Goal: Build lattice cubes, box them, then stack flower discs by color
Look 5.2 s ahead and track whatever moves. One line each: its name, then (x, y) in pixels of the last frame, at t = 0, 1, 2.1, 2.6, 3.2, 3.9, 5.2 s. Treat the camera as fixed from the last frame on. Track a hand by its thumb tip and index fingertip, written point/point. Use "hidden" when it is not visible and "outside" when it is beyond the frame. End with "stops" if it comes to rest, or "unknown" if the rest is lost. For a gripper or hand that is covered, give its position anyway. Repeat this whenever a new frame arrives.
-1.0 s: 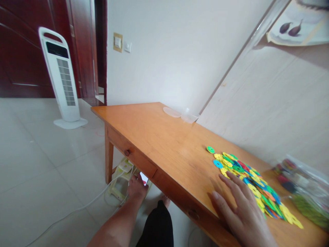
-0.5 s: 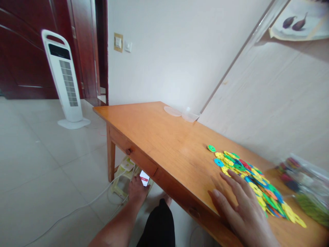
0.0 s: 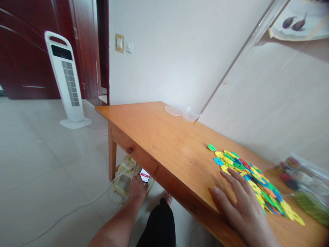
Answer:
left hand: (145, 183)/(140, 176) (158, 194)/(157, 196) (222, 173)/(212, 176) (218, 172)/(207, 181) (207, 141)/(200, 147) (201, 136)/(200, 135) (206, 147)/(207, 144)
right hand: (217, 192)/(220, 174) (220, 186)/(221, 176) (245, 181)/(235, 191) (288, 182)/(272, 178) (283, 169)/(273, 167) (282, 172)/(272, 170) (275, 173)/(266, 172)

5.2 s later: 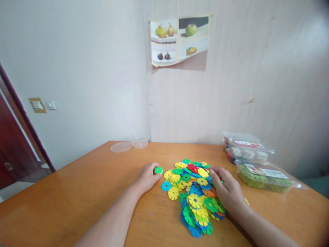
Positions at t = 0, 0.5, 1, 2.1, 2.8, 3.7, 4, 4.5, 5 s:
yellow flower disc: (180, 165) (180, 165) (180, 165) (179, 164) (165, 166) stops
right hand: (211, 172)/(209, 173) (210, 168)/(207, 168) (188, 168)/(191, 169) (180, 165)/(182, 163) (168, 164)/(166, 162) (164, 163)/(164, 165) (174, 160)/(173, 161) (181, 161)/(181, 162) (189, 163)/(187, 163)

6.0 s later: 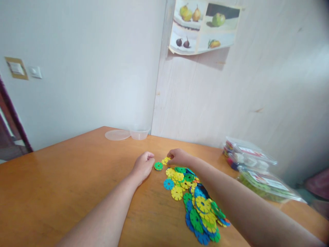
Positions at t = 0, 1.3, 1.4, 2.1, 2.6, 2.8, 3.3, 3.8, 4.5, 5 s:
green flower disc: hidden (174, 161) (172, 160) (165, 162) (165, 162) (165, 162) (165, 162) hidden hidden hidden
green flower disc: hidden hidden hidden (179, 170) (177, 169) (177, 169) (166, 161) (165, 162) (165, 162) hidden
yellow flower disc: hidden (170, 172) (170, 172) (170, 172) (170, 172) (170, 172) (170, 172) (170, 172) (169, 168) (165, 161)
right hand: (169, 164)/(168, 158) (175, 165)/(174, 160) (172, 166)/(172, 160) (178, 166)/(176, 165) (179, 173)/(178, 169) (180, 172)/(179, 171) (170, 163)/(168, 158) (172, 163)/(171, 160) (169, 172)/(170, 165) (167, 163)/(169, 159)

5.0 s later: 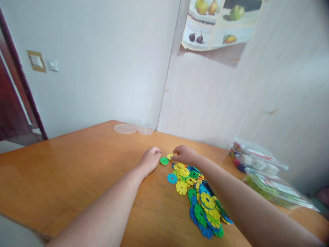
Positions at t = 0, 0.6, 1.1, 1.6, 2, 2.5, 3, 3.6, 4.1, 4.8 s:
yellow flower disc: hidden (184, 160) (169, 155) (170, 157) (170, 157) hidden hidden hidden hidden hidden
yellow flower disc: hidden (177, 166) (177, 166) (176, 165) (176, 165) (170, 154) stops
yellow flower disc: hidden hidden hidden hidden hidden hidden hidden (180, 166) (173, 159) (164, 160)
left hand: (158, 154)/(162, 153) (159, 154)/(162, 154) (159, 155)/(162, 153) (159, 154)/(162, 153) (159, 154)/(163, 153) (166, 149)/(166, 149) (169, 156)/(164, 149) (164, 164)/(163, 160) (163, 166)/(162, 161) (161, 166)/(162, 162)
right hand: (172, 159)/(174, 155) (184, 172)/(185, 170) (171, 158)/(171, 153) (175, 169)/(178, 163) (175, 170)/(176, 163) (172, 157)/(172, 155) (171, 163)/(168, 156) (186, 176)/(183, 166) (175, 163)/(174, 157) (182, 175)/(180, 166)

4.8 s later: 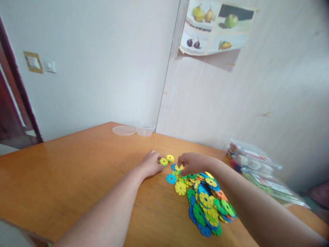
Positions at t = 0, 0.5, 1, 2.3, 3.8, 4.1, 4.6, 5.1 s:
green flower disc: hidden (176, 165) (164, 161) (164, 161) hidden hidden hidden hidden
orange flower disc: hidden hidden hidden (181, 166) (181, 166) (181, 166) (179, 165) (174, 156)
right hand: (181, 176)/(179, 167) (179, 170)/(177, 163) (169, 162)/(167, 156) (174, 154)/(175, 155) (166, 167)/(164, 157) (178, 164)/(177, 159) (180, 171)/(180, 164) (175, 163)/(175, 154)

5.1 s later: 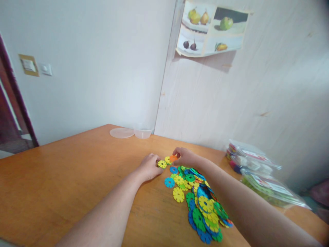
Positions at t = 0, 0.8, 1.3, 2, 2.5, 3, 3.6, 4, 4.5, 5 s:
red flower disc: hidden hidden (197, 167) (172, 158) (168, 160) (168, 160) (168, 160) hidden hidden hidden
yellow flower disc: hidden hidden hidden hidden (183, 164) (182, 162) (169, 156) (168, 159) stops
right hand: (174, 165)/(174, 156) (192, 171)/(192, 169) (199, 171)/(197, 168) (174, 155)/(173, 156) (174, 154)/(173, 155) (181, 166)/(183, 163) (167, 160)/(167, 155) (170, 166)/(167, 154) (175, 159)/(171, 151) (199, 168)/(196, 165)

